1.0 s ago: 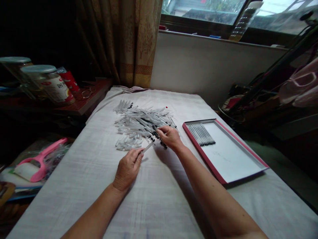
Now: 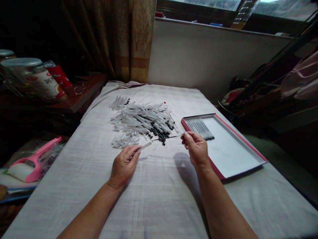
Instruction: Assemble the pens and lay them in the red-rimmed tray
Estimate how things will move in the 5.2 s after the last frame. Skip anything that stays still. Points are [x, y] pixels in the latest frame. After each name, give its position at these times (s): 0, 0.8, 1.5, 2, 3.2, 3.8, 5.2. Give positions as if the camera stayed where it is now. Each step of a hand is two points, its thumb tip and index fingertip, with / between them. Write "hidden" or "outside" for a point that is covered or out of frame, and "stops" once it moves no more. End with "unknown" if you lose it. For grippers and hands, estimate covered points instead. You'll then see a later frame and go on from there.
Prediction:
translucent pen barrel: [144, 147] [146, 150] [147, 152] [147, 152] [148, 153] [150, 153] [154, 149]
black pen end plug: hidden [165, 144] [165, 144] [163, 146] [156, 151] [156, 153] [160, 151]
left hand: [139, 151]/[142, 147] [140, 154]/[143, 149] [142, 156]/[145, 151] [142, 156]/[145, 151] [142, 158]/[146, 152] [143, 158]/[147, 153] [147, 151]/[152, 148]
right hand: [184, 132]/[182, 136] [182, 135]/[180, 140] [166, 145]/[165, 144] [164, 147]/[161, 143] [157, 153]/[156, 152] [157, 154]/[157, 157] [160, 148]/[160, 155]

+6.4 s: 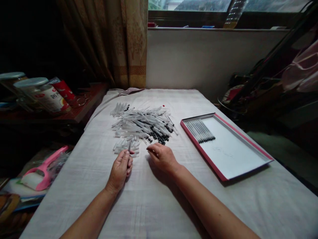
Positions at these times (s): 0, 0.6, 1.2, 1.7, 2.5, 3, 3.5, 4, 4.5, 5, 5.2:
translucent pen barrel: [129, 149] [135, 151] [148, 158] [148, 162] [149, 158] [214, 126] [210, 129] [211, 129] [208, 130] stops
clear pen cap: [148, 150] [151, 145] [159, 150] [156, 160] [155, 154] [216, 111] [211, 115] [207, 119] [202, 122] stops
translucent pen barrel: hidden hidden hidden hidden hidden hidden hidden hidden [167, 119] [174, 123] [150, 149]
left hand: [130, 151]/[132, 154] [136, 156]/[139, 155] [145, 164]/[148, 159] [147, 168]/[152, 162] [147, 163]/[151, 159] [146, 162]/[148, 159] [145, 161]/[148, 159] [144, 160]/[146, 159] [142, 157]/[144, 155] [141, 158]/[143, 154] [141, 161]/[141, 151]
right hand: [148, 152]/[145, 151] [150, 147]/[147, 144] [159, 150]/[160, 149] [155, 158]/[155, 157] [150, 157]/[150, 157] [212, 115]/[210, 115] [204, 122]/[204, 120] [205, 119]/[203, 118] [168, 122]/[169, 122] [181, 124]/[179, 124] [163, 144]/[161, 146]

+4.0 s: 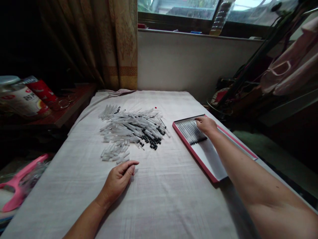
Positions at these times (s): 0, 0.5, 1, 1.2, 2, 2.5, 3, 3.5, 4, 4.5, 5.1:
translucent pen barrel: hidden [159, 122] [166, 125] [141, 155] [123, 155] [126, 157] [130, 157] [132, 159] [139, 163] [118, 154] [130, 163]
thin ink refill: hidden hidden hidden hidden hidden hidden [149, 146] [151, 153] hidden hidden hidden
clear pen cap: hidden hidden hidden hidden hidden hidden hidden hidden hidden [129, 150] [142, 162]
left hand: [135, 167]/[138, 165] [132, 164]/[135, 161] [131, 165]/[134, 160] [131, 168]/[132, 157] [122, 160]/[124, 155] [124, 162]/[127, 156] [127, 163]/[131, 156] [129, 165]/[132, 157] [133, 169]/[137, 160] [115, 161]/[118, 153] [127, 169]/[130, 160]
right hand: [196, 121]/[194, 120] [160, 124]/[161, 125] [173, 127]/[171, 127] [154, 149]/[153, 150] [138, 150]/[140, 148] [139, 146]/[141, 147] [158, 148]/[157, 148] [166, 146]/[167, 149] [144, 161]/[141, 159] [130, 152]/[129, 148] [143, 164]/[141, 160]

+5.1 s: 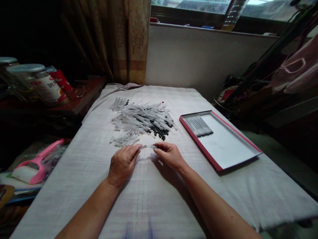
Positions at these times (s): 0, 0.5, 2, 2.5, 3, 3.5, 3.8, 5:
translucent pen barrel: [142, 147] [145, 150] [148, 153] [141, 148] [142, 149] [142, 149] [148, 153] [151, 155]
clear pen cap: [153, 147] [154, 149] [153, 152] [158, 146] [147, 141] stops
black pen end plug: hidden hidden hidden hidden [156, 135] [156, 134] [157, 151] [155, 155]
left hand: [139, 152]/[141, 146] [141, 154]/[144, 148] [143, 158]/[146, 153] [139, 153]/[141, 148] [140, 153]/[142, 148] [140, 153]/[142, 149] [145, 158]/[147, 152] [146, 160]/[150, 154]
right hand: [153, 150]/[150, 147] [157, 152]/[153, 149] [156, 155]/[152, 152] [161, 148]/[157, 146] [158, 137]/[155, 135] [157, 136]/[155, 137] [158, 152]/[156, 151] [156, 155]/[155, 159]

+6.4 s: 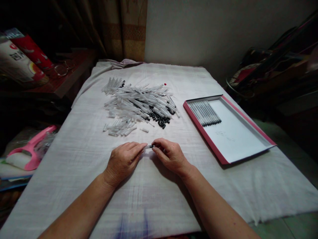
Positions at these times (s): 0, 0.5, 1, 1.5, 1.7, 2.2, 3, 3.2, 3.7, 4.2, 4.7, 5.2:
translucent pen barrel: [148, 147] [146, 131] [118, 142] [128, 135] [137, 141] [145, 145] [149, 148] [150, 147] [215, 102] [250, 116] [222, 116] [217, 111]
clear pen cap: [145, 130] [145, 130] [145, 130] [150, 130] [156, 136] [158, 142] [153, 148] [154, 148] [211, 124] [262, 103] [217, 109] [211, 102]
black pen end plug: [152, 146] [162, 134] [133, 154] hidden hidden hidden hidden hidden hidden [237, 127] [228, 123] [221, 119]
left hand: [143, 152]/[147, 145] [139, 146]/[141, 140] [122, 132]/[127, 134] [133, 138]/[135, 134] [136, 144]/[139, 138] [140, 150]/[143, 144] [144, 153]/[147, 149] [145, 152]/[148, 147] [135, 142]/[139, 136] [136, 142]/[138, 139] stops
right hand: [154, 149]/[151, 147] [161, 137]/[160, 139] [143, 146]/[144, 139] [151, 132]/[149, 130] [159, 137]/[156, 134] [160, 144]/[157, 141] [154, 150]/[149, 149] [154, 149]/[149, 148] [225, 111]/[226, 111] [256, 101]/[256, 101] [223, 118]/[223, 118] [215, 109]/[215, 110]

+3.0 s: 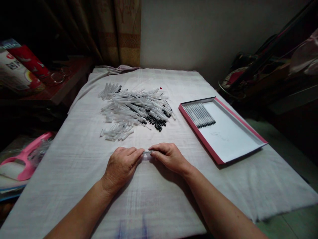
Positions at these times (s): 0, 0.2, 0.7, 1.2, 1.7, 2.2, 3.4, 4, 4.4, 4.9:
translucent pen barrel: [146, 152] [147, 151] [207, 105] [241, 117] [216, 117] [211, 112] stops
clear pen cap: [150, 152] [151, 151] [204, 126] [251, 105] [211, 111] [205, 105] stops
black pen end plug: hidden hidden hidden [231, 128] [222, 124] [216, 121] [219, 123] stops
translucent pen barrel: hidden hidden hidden hidden hidden hidden [167, 111] [140, 140] [133, 137] [136, 142]
thin ink refill: hidden hidden hidden hidden hidden hidden hidden hidden [149, 128] [156, 126]
left hand: [141, 157]/[144, 152] [142, 156]/[145, 151] [132, 146]/[136, 140] [133, 146]/[135, 143] [133, 146]/[136, 143] [133, 146]/[136, 143] [134, 146]/[137, 144] [134, 147]/[134, 135] [130, 145]/[132, 137] [131, 146]/[134, 140]
right hand: [152, 154]/[147, 153] [152, 153]/[147, 152] [217, 113]/[218, 113] [246, 102]/[246, 102] [217, 119]/[217, 120] [210, 111]/[209, 112] [170, 113]/[171, 113] [151, 137]/[148, 138] [150, 130]/[151, 129] [168, 131]/[166, 131]

